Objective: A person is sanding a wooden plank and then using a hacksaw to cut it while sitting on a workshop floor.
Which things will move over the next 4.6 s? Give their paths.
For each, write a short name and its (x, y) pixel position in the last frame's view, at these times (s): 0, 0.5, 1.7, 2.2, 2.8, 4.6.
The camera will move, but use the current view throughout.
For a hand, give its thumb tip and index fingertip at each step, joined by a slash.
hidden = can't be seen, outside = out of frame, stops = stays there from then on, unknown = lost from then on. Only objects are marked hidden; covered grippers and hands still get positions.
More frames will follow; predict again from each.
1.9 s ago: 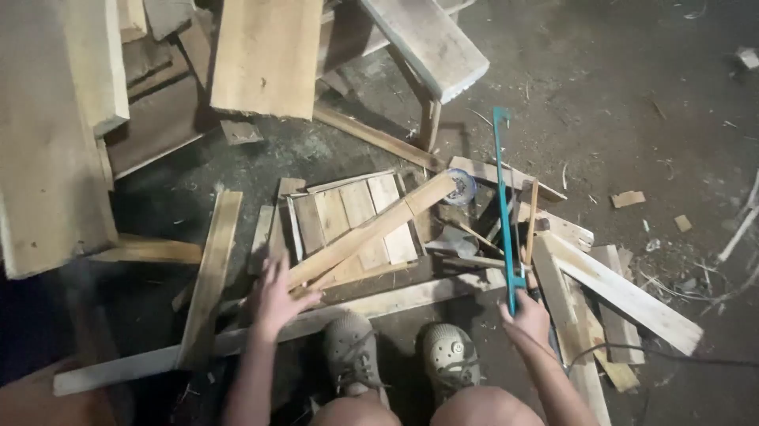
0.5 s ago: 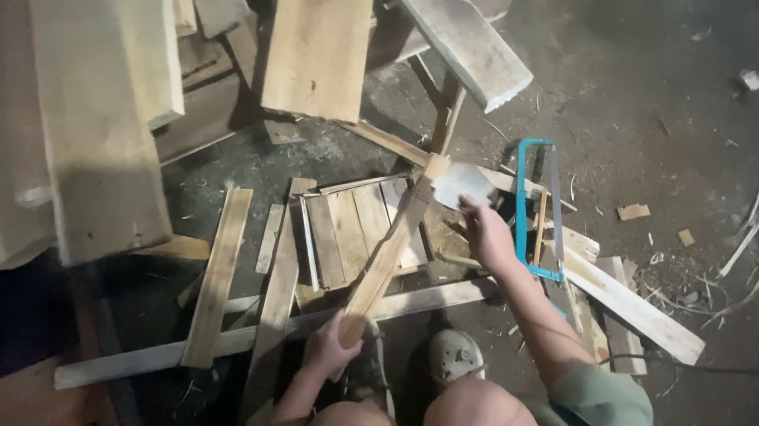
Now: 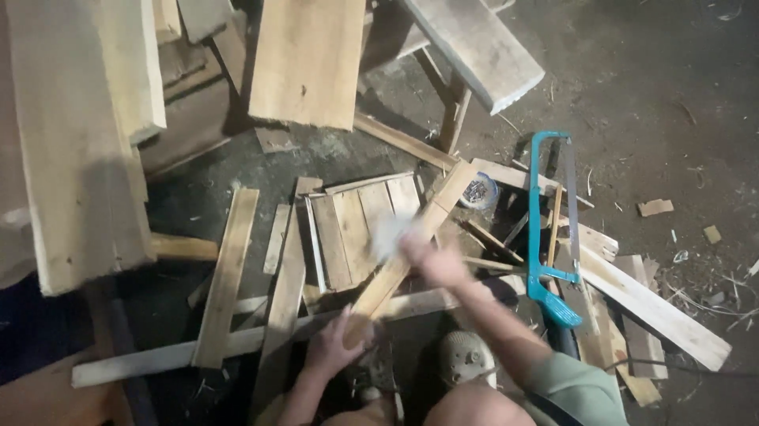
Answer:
gray sandpaper piece: (395, 237) (433, 188) (376, 274) (405, 231) (446, 179) (453, 199)
right hand: (430, 244)/(409, 234) (445, 213)/(441, 227) (404, 281)/(405, 280) (427, 249)/(422, 244) (457, 205)/(456, 187) (467, 235)/(457, 212)

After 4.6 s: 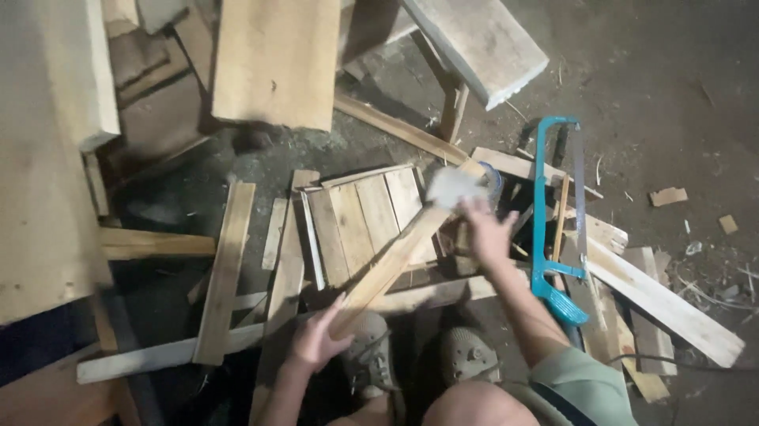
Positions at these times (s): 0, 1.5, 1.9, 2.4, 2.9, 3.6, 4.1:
light wooden plank: (401, 252) (397, 274) (393, 266) (396, 278) (391, 278) (388, 279) (391, 264)
gray sandpaper piece: (454, 189) (407, 234) (372, 285) (379, 283) (386, 280) (417, 207) (422, 203)
left hand: (350, 340)/(343, 293) (359, 368)/(350, 342) (352, 370)/(345, 351) (351, 379)/(345, 365) (349, 378)/(351, 366) (344, 371)/(352, 368) (332, 356)/(328, 338)
right hand: (469, 227)/(458, 203) (429, 247)/(417, 239) (407, 300)/(390, 293) (410, 297)/(396, 287) (416, 295)/(403, 284) (425, 235)/(416, 215) (426, 247)/(418, 217)

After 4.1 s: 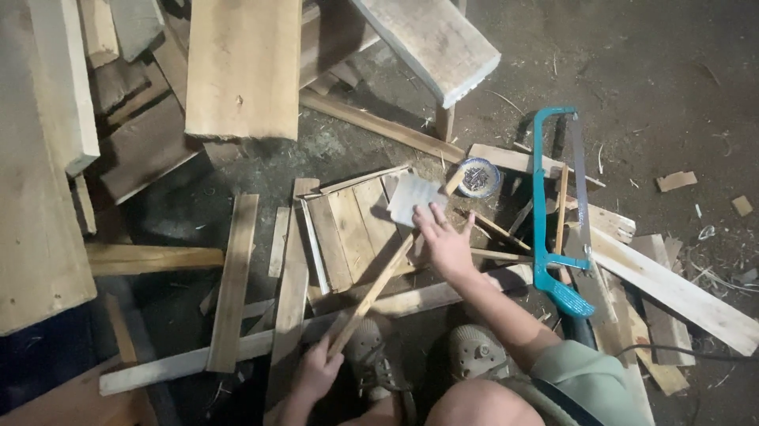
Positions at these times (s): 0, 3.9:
light wooden plank: (393, 264) (390, 305)
gray sandpaper piece: (416, 201) (376, 276)
left hand: (338, 356)/(334, 338) (352, 372)/(353, 374)
right hand: (423, 244)/(413, 216) (405, 274)/(387, 264)

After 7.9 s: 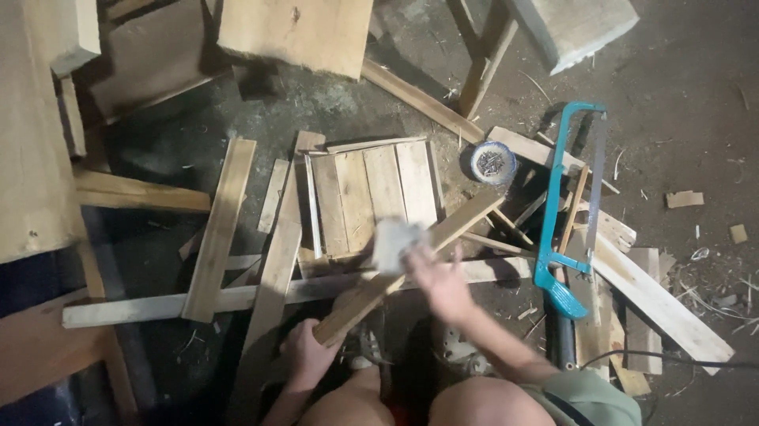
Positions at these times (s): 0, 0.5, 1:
gray sandpaper piece: (398, 245) (477, 208) (472, 196)
right hand: (449, 252)/(424, 243) (481, 245)/(471, 224) (481, 239)/(469, 212)

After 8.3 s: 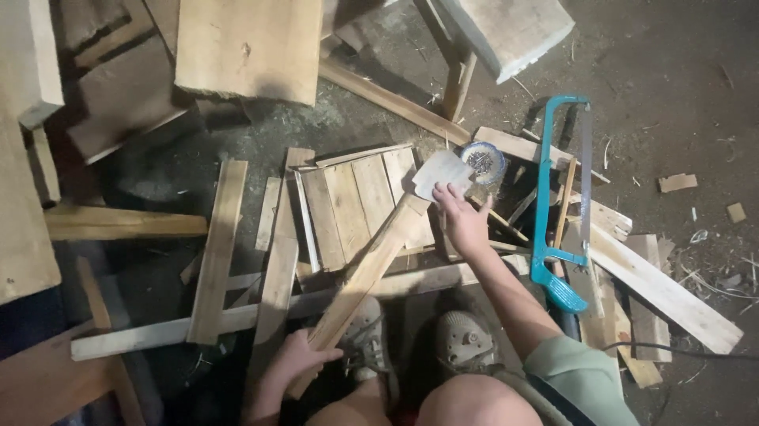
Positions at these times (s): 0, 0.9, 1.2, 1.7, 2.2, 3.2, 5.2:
gray sandpaper piece: (442, 176) (383, 230) (404, 202) (435, 182) (421, 178) (364, 259) (425, 191)
left hand: (337, 357)/(322, 340) (338, 353)/(325, 348) (338, 352)/(324, 344) (338, 352)/(323, 346) (334, 350)/(326, 342) (331, 346)/(314, 337) (331, 342)/(313, 325)
right hand: (440, 199)/(433, 193) (405, 246)/(396, 232) (411, 233)/(404, 207) (437, 218)/(431, 197) (428, 213)/(422, 191) (384, 272)/(378, 265) (476, 198)/(432, 192)

